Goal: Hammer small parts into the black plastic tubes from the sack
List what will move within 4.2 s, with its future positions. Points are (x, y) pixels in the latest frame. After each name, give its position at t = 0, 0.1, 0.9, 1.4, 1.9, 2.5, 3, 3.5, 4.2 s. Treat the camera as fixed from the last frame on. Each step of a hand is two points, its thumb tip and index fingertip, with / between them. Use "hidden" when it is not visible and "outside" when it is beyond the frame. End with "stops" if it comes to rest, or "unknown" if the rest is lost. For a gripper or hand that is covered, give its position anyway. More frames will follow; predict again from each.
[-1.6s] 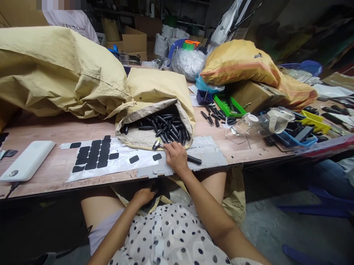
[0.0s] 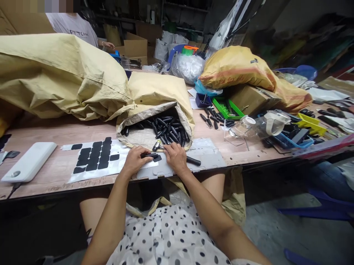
small hammer with black grip: (175, 154) (175, 153) (178, 160) (174, 160) (175, 154) stops
black plastic tube: (149, 155) (149, 154) (151, 154) (151, 155) (151, 155) (150, 157) (156, 194) hidden hidden
left hand: (151, 157)/(150, 155) (151, 156)/(151, 154) (152, 156)/(153, 154) (153, 156)/(151, 156) (152, 157)/(152, 154) (150, 158)/(150, 155) (157, 198)/(157, 198) unknown
right hand: (164, 150)/(162, 146) (165, 149)/(162, 147) (166, 155)/(160, 148) (162, 155)/(155, 148) (163, 149)/(158, 144) (165, 149)/(161, 146) stops

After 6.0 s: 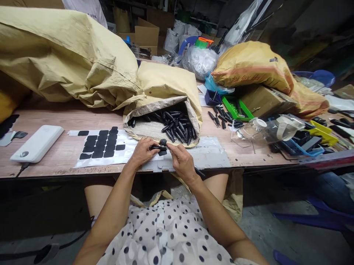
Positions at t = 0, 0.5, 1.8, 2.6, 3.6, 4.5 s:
small hammer with black grip: (181, 158) (176, 159) (178, 150) (178, 150) (177, 150) (183, 162)
black plastic tube: (158, 148) (155, 149) (156, 185) hidden hidden hidden
black plastic tube: hidden hidden (133, 123) (133, 123) hidden (157, 149)
left hand: (158, 149)/(159, 148) (157, 151)/(155, 138) (158, 189)/(154, 186) (143, 182)/(148, 178) unknown
right hand: (171, 151)/(164, 144) (166, 152)/(158, 145) (166, 147)/(165, 143) (166, 147)/(165, 145) (165, 146)/(164, 144) (176, 154)/(169, 144)

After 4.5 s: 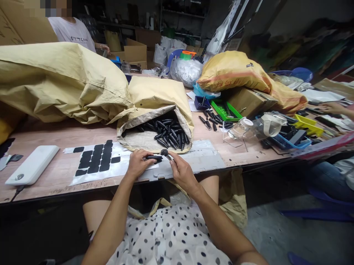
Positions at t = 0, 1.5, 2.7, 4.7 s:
left hand: (154, 159)/(154, 156) (157, 158)/(158, 155) (157, 159)/(157, 157) (150, 195)/(147, 201)

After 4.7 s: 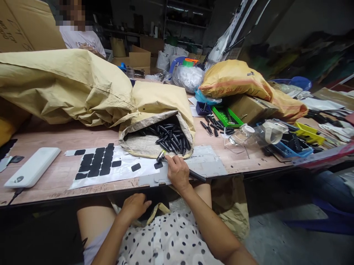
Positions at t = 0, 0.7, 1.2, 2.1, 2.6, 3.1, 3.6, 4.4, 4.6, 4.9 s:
small hammer with black grip: (180, 168) (180, 168) (179, 167) (184, 171) (182, 176) (181, 174) (180, 170) (181, 164) stops
black plastic tube: hidden hidden (143, 165) (157, 163) (156, 164) (156, 163) (158, 164) (165, 198) (158, 200) hidden
left hand: (150, 201)/(147, 207) (159, 131)/(164, 128) (144, 166)/(145, 163) (155, 165)/(156, 162) (157, 166)/(157, 162) (156, 165)/(157, 162) (156, 167)/(155, 164) (163, 199)/(164, 199) (156, 201)/(158, 201) unknown

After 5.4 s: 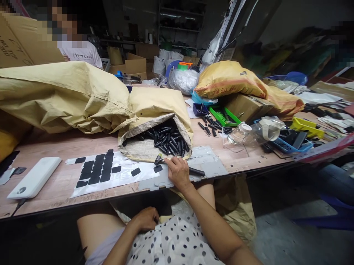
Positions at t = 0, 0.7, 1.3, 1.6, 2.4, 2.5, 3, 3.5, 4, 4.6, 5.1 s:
small hammer with black grip: (179, 166) (177, 168) (177, 169) (180, 165) (179, 178) (180, 178) (179, 171) (179, 165) stops
black plastic tube: hidden hidden (144, 152) (149, 162) (154, 167) (155, 167) (156, 167) (155, 169) (158, 205) hidden hidden
right hand: (169, 165)/(162, 159) (169, 168)/(161, 163) (170, 166)/(162, 161) (173, 161)/(167, 156) (170, 173)/(159, 165) (170, 172)/(159, 165) (169, 165)/(161, 159) stops

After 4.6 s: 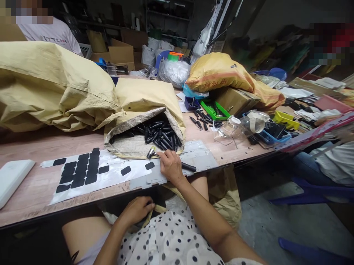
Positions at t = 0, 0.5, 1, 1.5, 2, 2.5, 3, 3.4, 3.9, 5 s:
small hammer with black grip: (171, 160) (171, 161) (170, 160) (170, 160) (170, 160) (171, 160) (172, 168) (172, 170) (170, 165) (170, 160)
black plastic tube: hidden hidden hidden hidden (128, 144) (139, 160) (145, 164) (146, 164) (146, 164) hidden
left hand: (153, 205)/(154, 207) (123, 140)/(123, 138) unknown
right hand: (162, 159)/(156, 153) (163, 159)/(157, 154) (161, 158)/(156, 154) (161, 158)/(156, 154) (161, 158)/(156, 154) (163, 156)/(158, 153) (162, 164)/(151, 158) (160, 166)/(149, 160) (159, 160)/(150, 155) (162, 158)/(156, 154)

